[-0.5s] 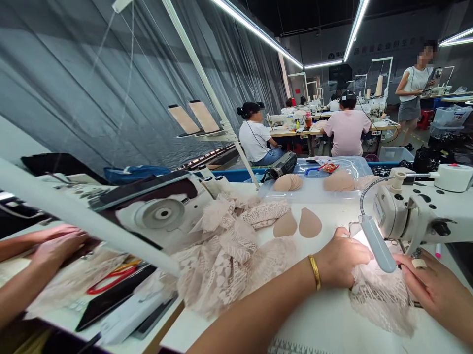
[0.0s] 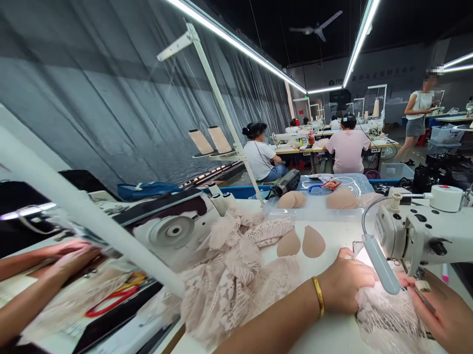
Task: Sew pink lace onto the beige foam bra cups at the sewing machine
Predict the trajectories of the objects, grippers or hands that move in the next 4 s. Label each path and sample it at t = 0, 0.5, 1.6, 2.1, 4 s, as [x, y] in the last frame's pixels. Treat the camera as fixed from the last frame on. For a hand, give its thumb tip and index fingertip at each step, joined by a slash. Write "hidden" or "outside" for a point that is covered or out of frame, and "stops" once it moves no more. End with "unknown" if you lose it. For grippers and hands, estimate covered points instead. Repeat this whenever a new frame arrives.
pink lace bra cup piece: [386, 303] [378, 282] [387, 296] [383, 291] [377, 277]
left hand: [358, 300]/[375, 294] [374, 311]/[362, 287] [359, 291]/[369, 299] [355, 286]/[368, 294] [360, 285]/[369, 287]

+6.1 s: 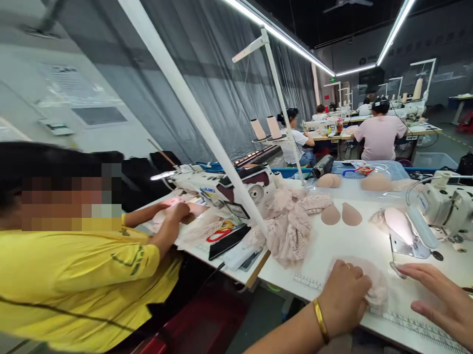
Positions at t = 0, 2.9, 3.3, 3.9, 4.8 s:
pink lace bra cup piece: [368, 282] [382, 239] [370, 233] [367, 237] [367, 241]
right hand: [411, 309]/[399, 270] [402, 265]/[398, 262] [396, 259]/[396, 271] [432, 271]/[410, 269] [432, 274]/[416, 276]

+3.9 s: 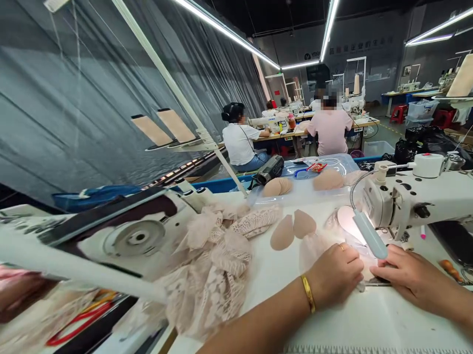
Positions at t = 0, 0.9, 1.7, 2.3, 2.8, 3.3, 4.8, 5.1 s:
pink lace bra cup piece: [325, 251] [325, 257] [334, 244] [340, 246] [336, 245] [357, 326] [374, 314] [381, 332]
small metal thread snips: hidden hidden hidden hidden [377, 282] [426, 299] [426, 299] hidden
left hand: [362, 276]/[355, 277] [369, 282]/[366, 279] [368, 263]/[366, 263] [365, 256]/[364, 256] [349, 257]/[357, 252] [338, 310]/[341, 286] [365, 314]/[367, 287] [375, 340]/[373, 341]
right hand: [392, 273]/[372, 277] [392, 277]/[379, 284] [388, 263]/[382, 272] [388, 259]/[383, 268] [378, 265]/[378, 270] [379, 348]/[374, 297] [400, 328]/[396, 273] [390, 289]/[385, 296]

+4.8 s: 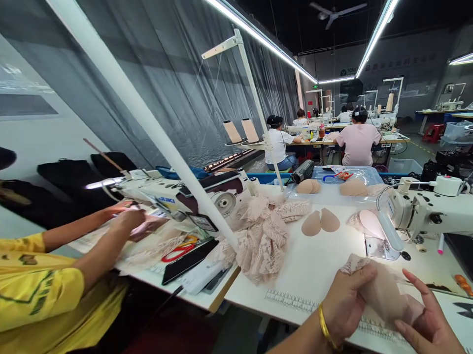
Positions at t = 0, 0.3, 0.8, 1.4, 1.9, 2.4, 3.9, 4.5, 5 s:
pink lace bra cup piece: [382, 290] [386, 308] [387, 289] [384, 282] [388, 279] [386, 269] [385, 260] [386, 260] [386, 264]
left hand: [377, 273]/[380, 265] [381, 310]/[379, 310] [375, 283]/[372, 280] [372, 278]/[370, 276] [369, 264]/[365, 265] [365, 258]/[364, 263] [379, 270]/[378, 260] [374, 270]/[374, 262] [369, 261]/[376, 262]
right hand: [403, 309]/[406, 274] [398, 281]/[393, 287] [399, 264]/[389, 269] [401, 266]/[383, 259] [403, 270]/[389, 268] [399, 281]/[395, 287] [409, 261]/[397, 250] [403, 265]/[386, 256] [403, 263]/[388, 255]

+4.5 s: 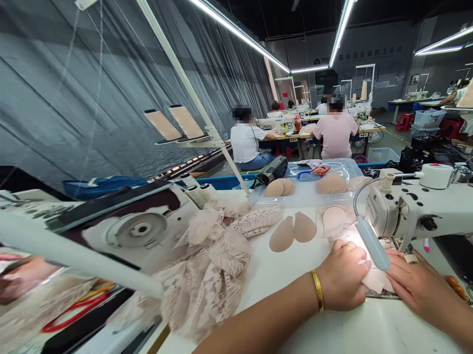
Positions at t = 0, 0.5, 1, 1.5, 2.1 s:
pink lace bra cup piece: [374, 270] [374, 274] [375, 272] [376, 271] [363, 256]
left hand: [361, 287]/[360, 275] [355, 274]/[363, 274] [357, 269]/[360, 272] [358, 269]/[363, 271] [368, 290]/[370, 288]
right hand: [393, 273]/[373, 264] [392, 271]/[376, 261] [392, 269]/[380, 259] [395, 265]/[389, 266] [397, 287]/[387, 293]

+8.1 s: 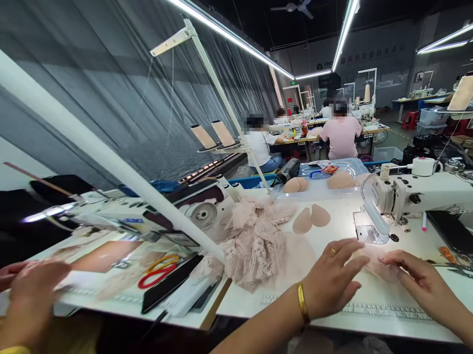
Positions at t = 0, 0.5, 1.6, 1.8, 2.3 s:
pink lace bra cup piece: [378, 263] [389, 315] [386, 307] [390, 317] [354, 244]
beige teardrop foam pad: [320, 216] [320, 216] [366, 280] [377, 295] [359, 244]
left hand: [358, 284]/[369, 264] [386, 318]/[380, 291] [357, 274]/[349, 268] [383, 295]/[373, 263] [338, 247]/[339, 253]
right hand: [393, 267]/[383, 266] [390, 287]/[382, 275] [391, 248]/[381, 254] [386, 269]/[379, 262] [376, 254]/[364, 244]

